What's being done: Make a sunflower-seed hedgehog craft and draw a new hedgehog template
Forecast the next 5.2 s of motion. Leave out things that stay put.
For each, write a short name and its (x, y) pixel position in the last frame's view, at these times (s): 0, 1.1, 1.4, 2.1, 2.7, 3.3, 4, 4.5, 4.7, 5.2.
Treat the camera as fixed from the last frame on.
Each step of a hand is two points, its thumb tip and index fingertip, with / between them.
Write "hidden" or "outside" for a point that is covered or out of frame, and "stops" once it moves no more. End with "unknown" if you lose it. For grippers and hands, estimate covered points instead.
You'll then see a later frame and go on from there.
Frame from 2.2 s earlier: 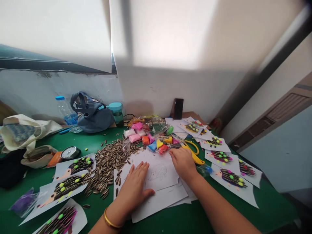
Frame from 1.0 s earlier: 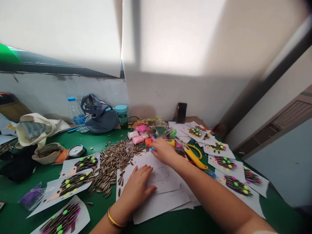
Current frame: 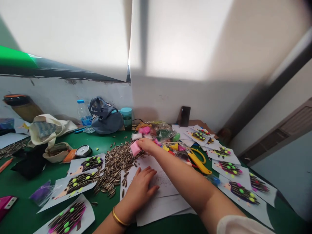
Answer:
light pink clay packet: (136, 149) (162, 163) (162, 167) (160, 176) (160, 178) (160, 177) stops
left hand: (155, 188)/(158, 173) (158, 174)/(159, 171) (161, 169)/(161, 171) (156, 175)/(157, 180) (159, 177)/(156, 183) (157, 173)/(155, 183) (160, 177)/(161, 182) (160, 177)/(161, 183) (160, 179)/(162, 183) (160, 182)/(163, 183)
right hand: (135, 145)/(137, 143) (167, 168)/(160, 161) (163, 175)/(160, 163) (162, 180)/(157, 170) (162, 183)/(157, 173) (162, 184)/(158, 170) (162, 182)/(159, 168) (163, 182)/(159, 168) (164, 181)/(160, 168) (165, 185)/(164, 182)

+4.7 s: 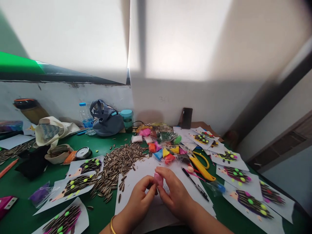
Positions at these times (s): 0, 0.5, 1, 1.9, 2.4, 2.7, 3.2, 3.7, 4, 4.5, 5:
light pink clay packet: (158, 179) (158, 180) (157, 179) (157, 174) (158, 176) (157, 177) (158, 186) (162, 186) (161, 187) (158, 186) (159, 185)
left hand: (157, 184)/(159, 188) (157, 188)/(160, 189) (156, 189)/(160, 191) (157, 186)/(157, 191) (158, 188)/(158, 195) (156, 187)/(155, 196) (155, 183)/(154, 194) (157, 184)/(156, 197) (155, 183)/(153, 194) (155, 182)/(154, 193) (152, 180)/(152, 190)
right hand: (161, 187)/(157, 172) (162, 191)/(160, 187) (163, 192)/(160, 190) (161, 189)/(156, 190) (161, 190)/(160, 194) (165, 184)/(166, 188) (158, 207)/(154, 174) (159, 189)/(159, 187) (156, 205)/(156, 179) (157, 194)/(153, 176) (154, 196)/(152, 175)

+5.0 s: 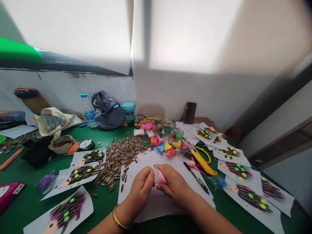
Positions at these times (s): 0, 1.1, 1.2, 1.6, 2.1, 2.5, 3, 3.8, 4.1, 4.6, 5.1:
left hand: (154, 173)/(154, 182) (157, 176)/(156, 170) (157, 175)/(157, 170) (159, 177)/(159, 174) (160, 177)/(160, 179) (159, 179)/(157, 177) (155, 174)/(157, 171) (158, 176)/(158, 177) (159, 176)/(159, 178) (157, 176)/(159, 172) (154, 172)/(150, 180)
right hand: (156, 188)/(154, 167) (160, 178)/(159, 165) (160, 178)/(160, 167) (161, 176)/(157, 173) (158, 180)/(157, 172) (160, 179)/(155, 171) (159, 182)/(156, 167) (156, 182)/(157, 170) (159, 177)/(157, 174) (158, 182)/(159, 170) (158, 184)/(157, 170)

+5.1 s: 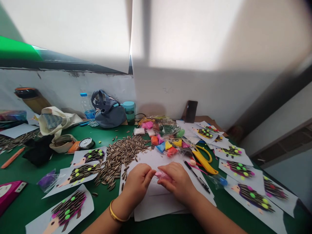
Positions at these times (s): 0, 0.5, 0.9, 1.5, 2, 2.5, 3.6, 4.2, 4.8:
light pink clay packet: (162, 175) (163, 174) (163, 176) (163, 174) (163, 174) (165, 174) (164, 166) (155, 153) (155, 153)
small pinch of pink clay: hidden (154, 171) (149, 165) (153, 166) (154, 167) (150, 167) hidden hidden hidden
left hand: (154, 171)/(151, 179) (153, 169)/(155, 171) (149, 164)/(149, 161) (154, 169)/(153, 163) (154, 168)/(156, 161) (151, 164)/(150, 170) (149, 166)/(152, 160) (151, 168)/(153, 166) (152, 168)/(153, 167)
right hand: (158, 183)/(158, 169) (158, 182)/(158, 169) (157, 184)/(157, 170) (158, 183)/(157, 170) (158, 182)/(158, 170) (160, 178)/(159, 167) (160, 168)/(160, 156) (187, 117)/(194, 116) (184, 113)/(194, 113)

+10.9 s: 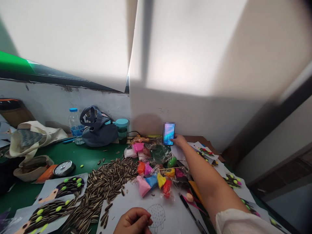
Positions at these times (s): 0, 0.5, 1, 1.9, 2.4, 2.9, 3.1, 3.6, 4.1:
right hand: (171, 137)/(172, 135) (172, 138)/(173, 136) (166, 146)/(163, 147) outside/(139, 212) outside/(141, 223) outside/(144, 232) outside/(146, 230) outside outside

